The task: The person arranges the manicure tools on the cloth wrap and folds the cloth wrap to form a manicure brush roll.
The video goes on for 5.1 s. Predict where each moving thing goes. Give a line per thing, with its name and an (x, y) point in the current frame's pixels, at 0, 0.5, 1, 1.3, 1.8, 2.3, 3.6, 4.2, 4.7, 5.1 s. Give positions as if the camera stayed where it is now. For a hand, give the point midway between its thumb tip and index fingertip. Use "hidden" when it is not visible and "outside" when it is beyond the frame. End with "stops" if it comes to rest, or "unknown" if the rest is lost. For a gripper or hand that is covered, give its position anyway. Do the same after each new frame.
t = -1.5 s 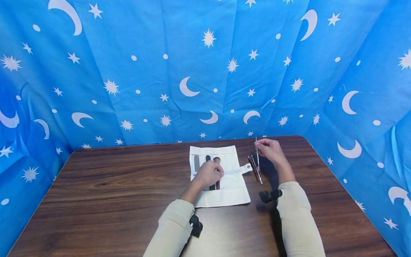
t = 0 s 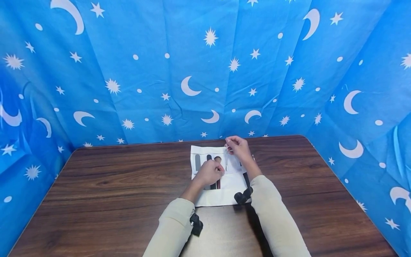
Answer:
thin silver manicure tool: (227, 155) (224, 158) (226, 165) (228, 170) (229, 175) (229, 176) (229, 182) stops
right hand: (230, 140) (227, 144) (228, 151) (229, 155) (228, 164) (229, 166) (259, 160) stops

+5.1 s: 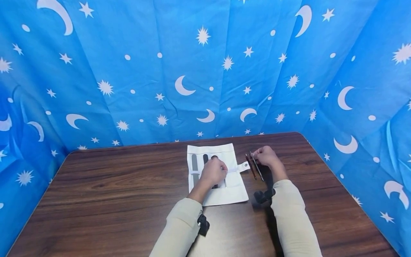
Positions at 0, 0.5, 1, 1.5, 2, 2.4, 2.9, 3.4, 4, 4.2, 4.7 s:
thin white-tipped manicure tool: (257, 166) (256, 159) (251, 149) (232, 148) (228, 156) (228, 155) (227, 162) (227, 164) (230, 173) (230, 174) (233, 179)
right hand: (257, 157) (253, 147) (250, 135) (234, 133) (229, 140) (230, 139) (228, 147) (229, 148) (230, 162) (230, 162) (234, 156)

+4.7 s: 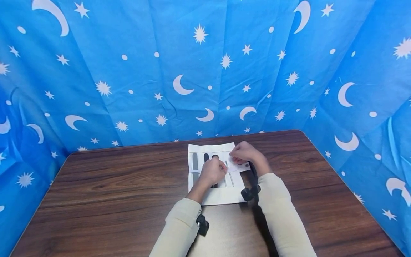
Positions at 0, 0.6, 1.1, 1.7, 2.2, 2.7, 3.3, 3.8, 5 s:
thin red nail brush: (251, 165) (251, 165) (252, 165) (252, 162) (245, 150) (236, 153) (234, 155) (234, 162) (216, 160)
left hand: (228, 171) (229, 171) (234, 170) (237, 172) (234, 170) stops
right hand: (234, 156) (253, 154) (251, 157) (251, 152) (243, 135) (236, 138) (236, 141) (235, 149) (242, 155)

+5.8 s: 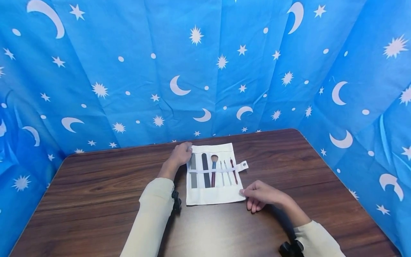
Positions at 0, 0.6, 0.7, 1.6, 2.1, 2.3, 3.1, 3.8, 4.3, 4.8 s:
left hand: (194, 145) (185, 185) (186, 195) (193, 199) (187, 188) (189, 184) (190, 185) (186, 185) (186, 176) (205, 174)
right hand: (245, 197) (253, 165) (248, 158) (251, 189) (250, 182) (248, 177) (244, 180) (248, 177) (246, 169) unknown

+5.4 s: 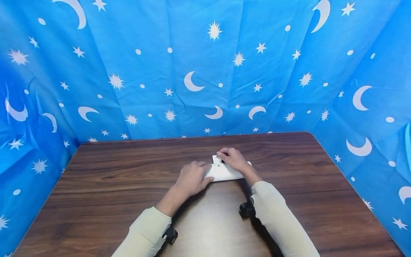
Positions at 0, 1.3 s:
right hand: (221, 154) (223, 173)

